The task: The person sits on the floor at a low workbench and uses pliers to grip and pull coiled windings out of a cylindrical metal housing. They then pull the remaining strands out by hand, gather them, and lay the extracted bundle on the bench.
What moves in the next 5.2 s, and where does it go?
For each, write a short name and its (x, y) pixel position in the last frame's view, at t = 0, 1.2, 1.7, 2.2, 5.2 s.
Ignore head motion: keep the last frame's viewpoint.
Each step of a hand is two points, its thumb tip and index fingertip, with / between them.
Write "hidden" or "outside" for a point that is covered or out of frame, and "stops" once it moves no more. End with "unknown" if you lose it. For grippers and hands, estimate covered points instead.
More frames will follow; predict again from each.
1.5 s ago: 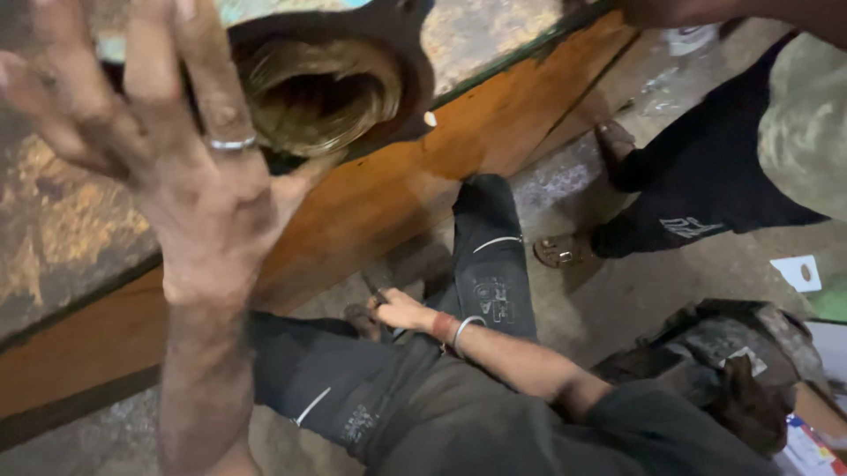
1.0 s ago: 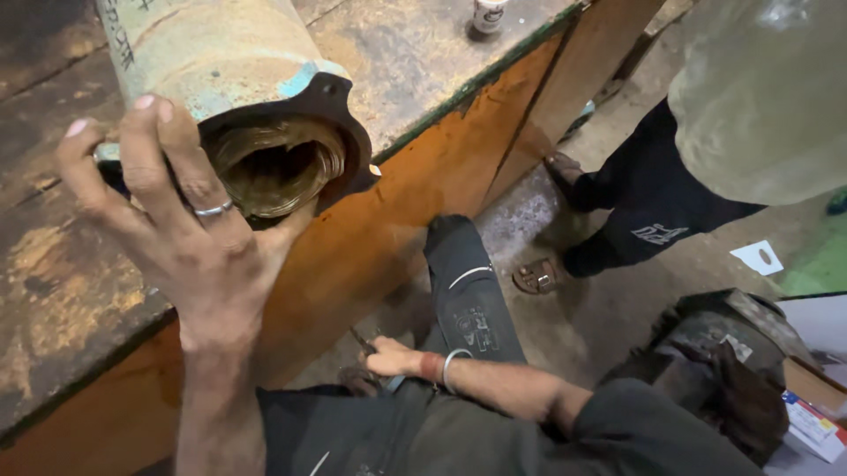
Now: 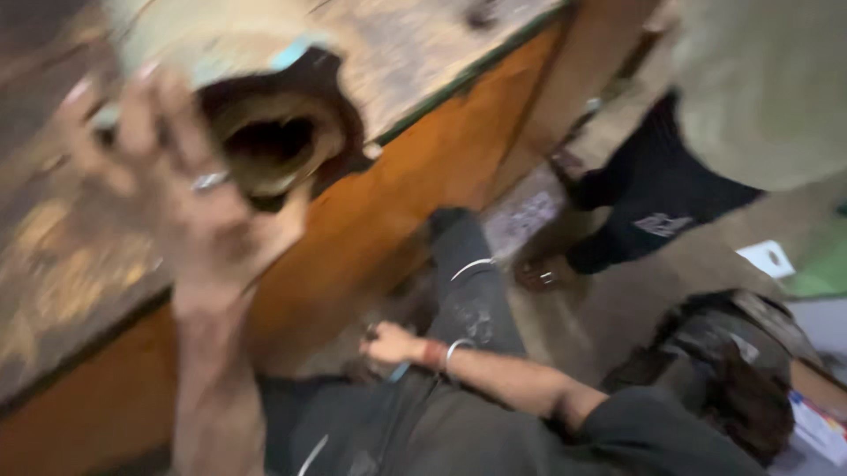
cylindrical metal motor housing with windings: (236, 79) (264, 127) (275, 128) (277, 138) hidden
dark-handled pliers: (371, 335) (360, 328) (361, 326) (360, 317) (395, 76)
left hand: (287, 168)/(170, 72) (277, 186)/(192, 103) (253, 180)/(190, 103) (254, 185)/(200, 125) unknown
right hand: (357, 346)/(364, 340) (360, 348)/(356, 345) (360, 343)/(356, 340) (359, 324)/(358, 332) (272, 207)/(273, 185)

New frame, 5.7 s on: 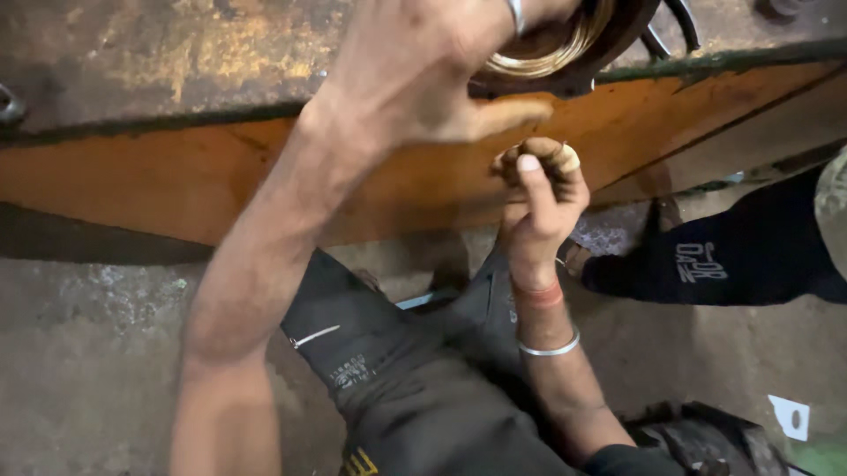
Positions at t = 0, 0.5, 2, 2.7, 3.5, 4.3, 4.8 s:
cylindrical metal motor housing with windings: (582, 33) (571, 8) outside outside outside (556, 3) (555, 21)
left hand: (527, 91)/(526, 22) (514, 82)/(491, 55) (443, 72)/(433, 52) (535, 69)/(488, 19) (496, 35)/(490, 40) (494, 78)/(521, 36) (474, 50)/outside
right hand: (531, 153)/(531, 138) (563, 124)/(557, 102) (542, 288)/(538, 280) (450, 265)/(443, 265) (490, 280)/(480, 275) (562, 79)/(533, 51) (557, 95)/(596, 48)

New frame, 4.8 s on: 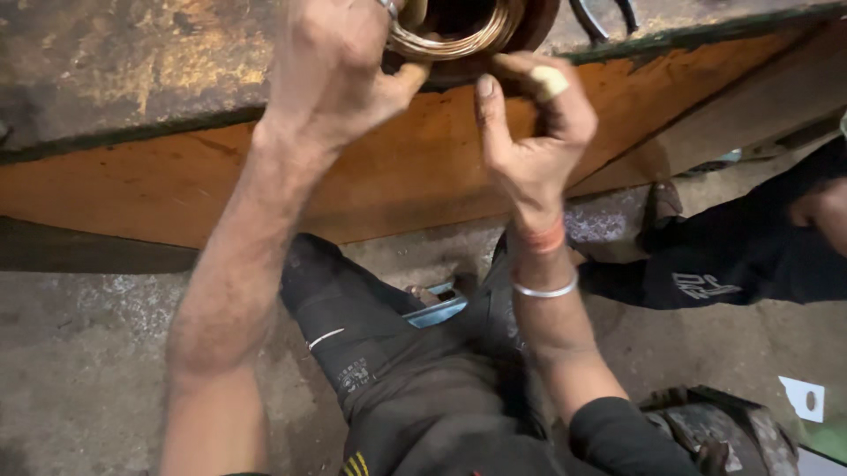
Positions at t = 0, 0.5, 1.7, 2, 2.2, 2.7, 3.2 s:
cylindrical metal motor housing with windings: (470, 20) outside outside outside outside outside outside
left hand: (402, 53)/(395, 3) (365, 23)/outside unknown
right hand: (486, 89)/(513, 42) (483, 37)/outside unknown

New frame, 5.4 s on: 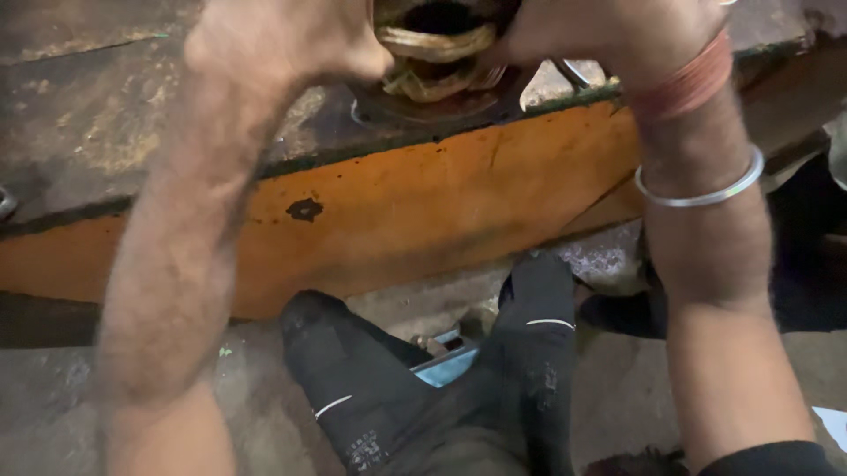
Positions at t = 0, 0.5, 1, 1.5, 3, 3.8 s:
cylindrical metal motor housing with windings: hidden (436, 19) outside outside outside outside

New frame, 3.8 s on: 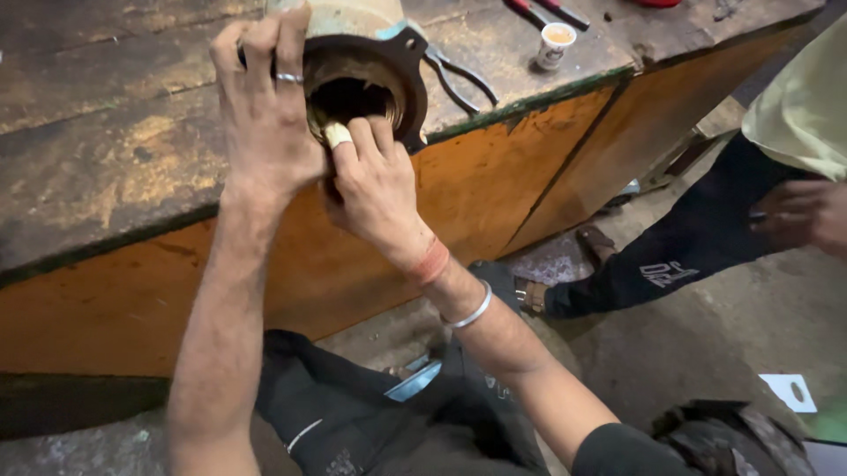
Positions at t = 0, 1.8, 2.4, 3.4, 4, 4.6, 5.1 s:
cylindrical metal motor housing with windings: (355, 46) (366, 94) (368, 96) (359, 89) (342, 78) (368, 112) (354, 141)
copper wire strands: hidden hidden hidden (386, 133) (388, 147) (403, 227) (433, 313)
left hand: (325, 103)/(294, 14) (355, 135)/(326, 90) (353, 132)/(335, 117) (344, 137)/(310, 118) (337, 136)/(315, 118) (353, 131)/(330, 119) (377, 254)/(362, 246)
right hand: (329, 179)/(331, 132) (399, 141)/(376, 120) (384, 135)/(369, 120) (401, 133)/(387, 135) (398, 147)/(386, 172) (437, 241)/(434, 273) (468, 350)/(461, 368)

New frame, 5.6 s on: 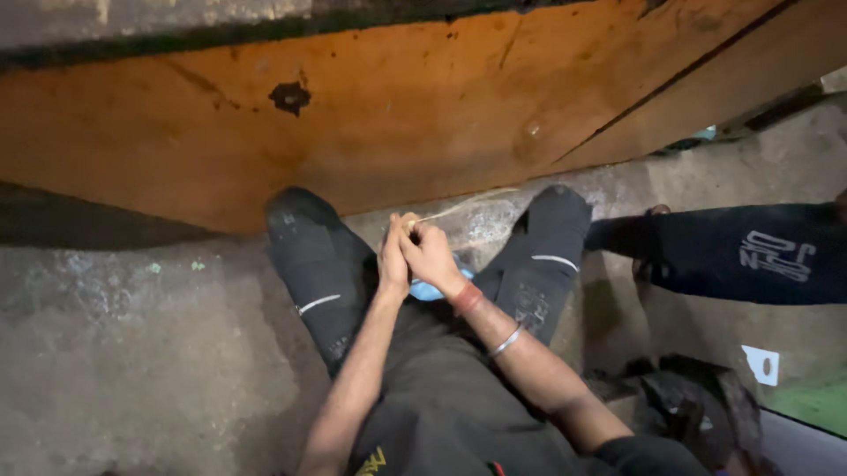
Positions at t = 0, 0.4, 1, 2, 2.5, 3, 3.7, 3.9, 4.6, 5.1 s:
copper wire strands: (421, 222) (414, 205) (417, 207) (421, 214) (405, 213) (414, 214) (418, 234) (414, 232) (415, 233) (421, 216)
copper wire strand loop: hidden hidden hidden (441, 4) (478, 234) (446, 217) hidden hidden hidden hidden
left hand: (390, 216)/(413, 213) (406, 207)/(409, 195) (432, 217)/(427, 199) (428, 220)/(425, 202) (427, 233)/(404, 196) (420, 220)/(419, 206) (424, 218)/(421, 203) (425, 216)/(421, 204) stops
right hand: (399, 230)/(405, 237) (405, 227)/(415, 227) outside outside (522, 235)/(511, 265) (432, 247)/(429, 239) (496, 16)/outside outside outside outside

